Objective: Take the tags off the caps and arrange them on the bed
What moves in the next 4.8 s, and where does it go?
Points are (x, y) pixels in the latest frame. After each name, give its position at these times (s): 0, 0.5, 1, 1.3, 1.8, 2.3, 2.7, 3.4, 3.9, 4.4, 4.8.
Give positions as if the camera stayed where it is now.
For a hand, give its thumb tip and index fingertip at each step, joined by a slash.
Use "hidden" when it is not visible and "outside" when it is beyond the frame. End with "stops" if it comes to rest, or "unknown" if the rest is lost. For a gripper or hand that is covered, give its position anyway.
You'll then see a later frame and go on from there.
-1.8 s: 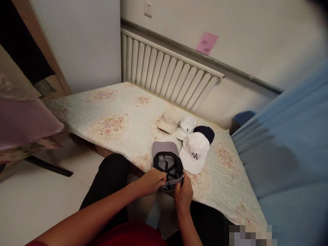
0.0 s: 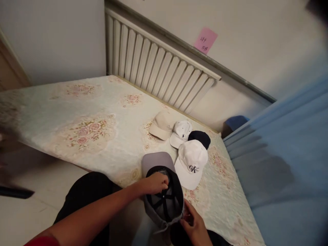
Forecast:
grey baseball cap with white lettering: (162, 190) (161, 187) (155, 178) (167, 163) (165, 162) (163, 161) (164, 162) (169, 162) (171, 162) (174, 162) (171, 162)
left hand: (165, 188)/(167, 191) (163, 189)/(166, 191) (161, 176)/(167, 173) (162, 177)/(169, 174) (158, 159)/(160, 160) (162, 156)/(164, 155) (162, 177)/(167, 177) (156, 156)/(159, 156) (157, 162)/(160, 163) (156, 160)/(157, 158) (160, 163)/(162, 162)
right hand: (182, 219)/(182, 200) (166, 159)/(167, 160) (163, 151)/(166, 158) (182, 147)/(183, 151) (181, 160)/(185, 162) (178, 163)/(181, 166) (178, 164)/(181, 174) (181, 166)/(183, 174) (184, 165)/(185, 174) (187, 166)/(188, 174) (183, 167)/(185, 174)

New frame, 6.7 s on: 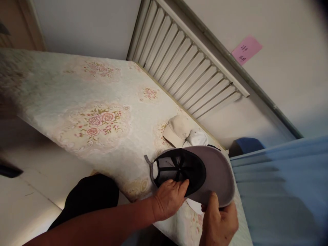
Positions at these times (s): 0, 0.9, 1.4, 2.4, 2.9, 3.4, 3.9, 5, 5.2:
grey baseball cap with white lettering: (193, 174) (189, 175) (186, 177) (193, 186) (211, 211) (209, 225) (210, 237) (194, 217) (194, 214)
left hand: (186, 198)/(189, 181) (188, 203)/(196, 183) (188, 181)/(190, 177) (202, 192)/(200, 196) (210, 245)/(222, 228) outside/(216, 229) outside/(220, 226) unknown
right hand: (213, 192)/(211, 200) (209, 193)/(208, 200) (204, 194)/(204, 200) (220, 213)/(217, 216) outside outside outside outside outside

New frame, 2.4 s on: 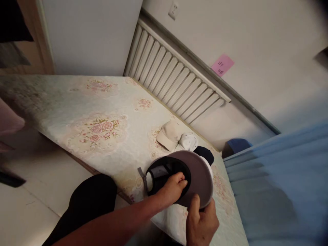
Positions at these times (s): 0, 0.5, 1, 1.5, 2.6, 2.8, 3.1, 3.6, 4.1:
grey baseball cap with white lettering: (179, 178) (190, 192) (189, 204) (188, 211) (177, 199) (178, 198) (184, 204) (177, 211) (181, 235)
left hand: (187, 182)/(185, 185) (189, 218)/(198, 205) (191, 242)/(197, 210) (198, 230)/(199, 206) unknown
right hand: (197, 195)/(197, 199) (215, 216)/(212, 221) (222, 236)/(216, 233) outside/(215, 233) (196, 244)/(197, 223) (196, 241)/(197, 221) (198, 242)/(199, 223) (200, 233)/(192, 219) (206, 238)/(196, 221)

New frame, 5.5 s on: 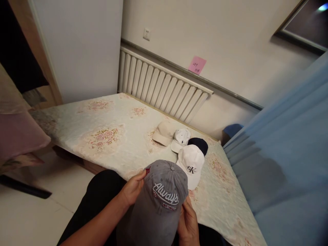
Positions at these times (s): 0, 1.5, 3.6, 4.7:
grey baseball cap with white lettering: (160, 202) (155, 175) (165, 152) (163, 159)
left hand: (148, 172)/(154, 170) (149, 157)/(153, 157) (163, 141)/(165, 139) (153, 156)/(155, 153)
right hand: (183, 197)/(182, 186) (169, 171)/(168, 168) unknown

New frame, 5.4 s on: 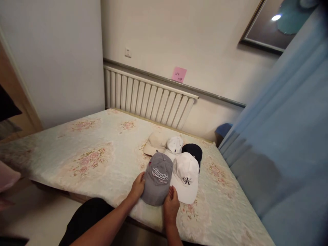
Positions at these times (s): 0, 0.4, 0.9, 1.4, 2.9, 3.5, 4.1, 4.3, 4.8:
grey baseball cap with white lettering: (157, 178) (157, 179) (157, 179) (157, 179) hidden (162, 152) (159, 168) stops
left hand: (145, 180)/(146, 172) (144, 188)/(143, 177) (147, 203)/(145, 182) (146, 202)/(144, 182) unknown
right hand: (169, 194)/(172, 186) (169, 197)/(171, 188) (169, 202)/(170, 191) (169, 201)/(170, 191) (171, 199)/(171, 192) (170, 199)/(169, 193) stops

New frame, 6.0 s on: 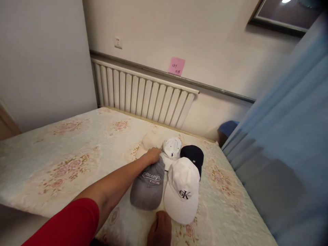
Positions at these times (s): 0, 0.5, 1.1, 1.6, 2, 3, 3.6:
left hand: (158, 156)/(160, 155) (161, 155)/(162, 156) (159, 153)/(160, 152) (131, 189)/(131, 189) (140, 202)/(138, 201) (138, 206)/(138, 205) (135, 216)/(136, 208)
right hand: (160, 221)/(156, 214) (159, 222)/(156, 214) (159, 221)/(156, 214) (159, 223)/(154, 220) (159, 223)/(154, 221) (160, 224)/(154, 220) (158, 221)/(157, 212)

